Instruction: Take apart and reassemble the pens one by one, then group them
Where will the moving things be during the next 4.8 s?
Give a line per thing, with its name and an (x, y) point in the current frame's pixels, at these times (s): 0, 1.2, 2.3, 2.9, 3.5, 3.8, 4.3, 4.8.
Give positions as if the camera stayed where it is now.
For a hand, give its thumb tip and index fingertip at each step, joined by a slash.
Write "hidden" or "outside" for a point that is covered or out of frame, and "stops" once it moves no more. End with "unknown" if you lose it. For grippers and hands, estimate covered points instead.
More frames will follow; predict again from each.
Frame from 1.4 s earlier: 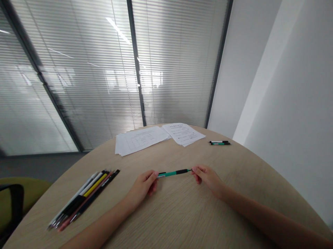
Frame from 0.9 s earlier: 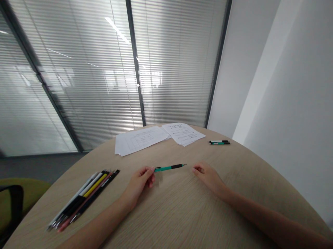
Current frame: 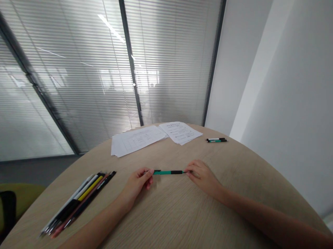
green pen barrel: (166, 172) (147, 168) (157, 181) (166, 190) (155, 175) (152, 172) (151, 174) (156, 177)
thin ink refill: (185, 172) (179, 163) (166, 170) (176, 176) stops
black rubber pen grip: (176, 172) (156, 169) (165, 190) (173, 201) (165, 182) (161, 179) (158, 182) (159, 186)
small metal spring: hidden hidden (183, 176) (185, 182) (186, 191) stops
left hand: (156, 170)/(153, 177) (135, 167)/(138, 168) (148, 167)/(152, 169) (158, 173)/(162, 173) (147, 164)/(148, 167) (146, 164)/(147, 163) (149, 168)/(150, 162) (153, 172)/(158, 165)
right hand: (188, 173)/(185, 174) (192, 167)/(193, 169) (189, 176)/(188, 177) (186, 178)/(186, 181) (187, 181)/(184, 180) (187, 187)/(183, 185) (185, 194)/(186, 194) (184, 188)/(186, 189)

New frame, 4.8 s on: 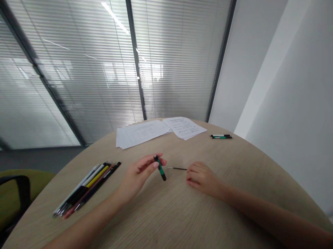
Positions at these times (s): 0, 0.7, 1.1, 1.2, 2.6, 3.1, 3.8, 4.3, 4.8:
green pen barrel: (160, 168) (156, 163) (156, 163) (156, 163) (151, 165) (163, 171) (167, 171) (170, 174) (171, 172)
black rubber pen grip: (163, 177) (165, 173) (161, 165) (160, 166) (152, 176) (167, 174) (175, 174) (182, 178) (184, 177)
small white plastic pen part: hidden (171, 186) (171, 186) (171, 186) (180, 185) (190, 174) (190, 178) hidden hidden
left hand: (158, 163)/(163, 157) (145, 150)/(151, 148) (146, 159)/(148, 155) (147, 159)/(150, 156) (152, 156)/(149, 149) (154, 165)/(155, 164) (152, 164)/(154, 163) (159, 170)/(160, 169) (154, 163)/(156, 164)
right hand: (187, 181)/(188, 182) (187, 181)/(188, 182) (190, 175)/(185, 171) (191, 174)/(186, 170) (181, 186)/(180, 189) (188, 177)/(186, 177) (188, 179)/(186, 182) (187, 184)/(186, 187) (190, 179)/(188, 184)

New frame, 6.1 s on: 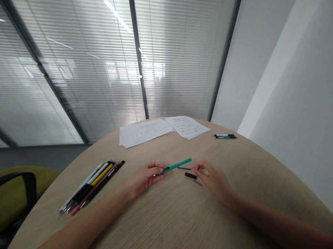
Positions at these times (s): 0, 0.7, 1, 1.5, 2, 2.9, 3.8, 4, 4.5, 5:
left hand: (163, 171)/(163, 168) (159, 163)/(160, 164) (160, 164)/(161, 164) (160, 165)/(161, 165) (159, 164)/(161, 165) (160, 164)/(161, 165) stops
right hand: (195, 169)/(194, 171) (195, 169)/(190, 170) (197, 165)/(192, 167) (195, 170)/(196, 172) (197, 167)/(194, 166) (196, 167)/(194, 169) (194, 169)/(191, 170) (194, 171)/(190, 171) (195, 170)/(193, 171) (194, 170)/(188, 171)

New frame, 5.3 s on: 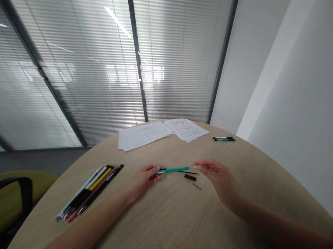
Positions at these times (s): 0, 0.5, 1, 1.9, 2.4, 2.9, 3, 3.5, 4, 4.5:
green pen barrel: (173, 170) (174, 172) (178, 173) (179, 171) (177, 180) (167, 172) (167, 172) (176, 186) (176, 181) (174, 179)
left hand: (161, 168)/(161, 170) (163, 169)/(162, 170) (168, 174)/(167, 175) (168, 179)/(166, 174) (168, 182)/(173, 180) (168, 182)/(171, 180) (169, 183)/(172, 182) (171, 189)/(177, 185) (164, 179)/(170, 177) (161, 176)/(169, 174)
right hand: (198, 167)/(196, 166) (194, 171)/(195, 172) (199, 168)/(196, 166) (198, 165)/(197, 162) (194, 182)/(188, 178) (196, 172)/(190, 170) (195, 174)/(189, 172) (195, 197)/(187, 188) (195, 188)/(190, 189) (190, 187)/(183, 183)

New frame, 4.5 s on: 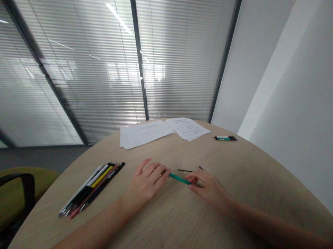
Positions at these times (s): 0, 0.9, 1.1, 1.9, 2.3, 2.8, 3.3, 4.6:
green pen barrel: (175, 177) (166, 176) (168, 178) (164, 173) (163, 175) (164, 183) (169, 182) (171, 178)
left hand: (163, 175)/(171, 173) (175, 174)/(176, 181) (176, 177)/(177, 183) (174, 172)/(174, 177) (168, 170)/(169, 178) (177, 185)/(173, 188) (177, 176)/(176, 189) (173, 176)/(175, 174)
right hand: (191, 186)/(185, 181) (186, 194)/(183, 195) (187, 195)/(183, 196) (189, 192)/(186, 196) (190, 190)/(186, 191) (187, 195)/(181, 190) (189, 193)/(180, 191) (190, 193)/(186, 193)

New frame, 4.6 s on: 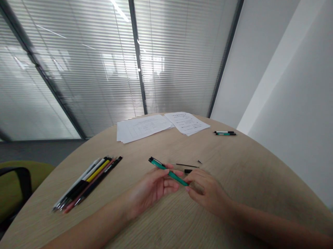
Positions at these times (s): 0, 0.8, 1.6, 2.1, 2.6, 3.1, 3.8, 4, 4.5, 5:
green pen barrel: (169, 172) (178, 181) (177, 180) (156, 168) (164, 160) (174, 179) (165, 173) stops
left hand: (171, 171)/(173, 168) (172, 182)/(178, 180) (168, 182)/(178, 180) (165, 188)/(182, 184) (158, 166)/(166, 162) (171, 181)/(177, 179) (168, 179)/(174, 177) (170, 180)/(176, 178) stops
right hand: (188, 187)/(185, 187) (190, 187)/(187, 187) (191, 182)/(188, 184) (190, 180)/(184, 180) (190, 181)/(184, 180) (192, 179)/(185, 176) (188, 184)/(183, 183) (188, 184)/(183, 184) (187, 185)/(185, 187) (185, 187)/(185, 191)

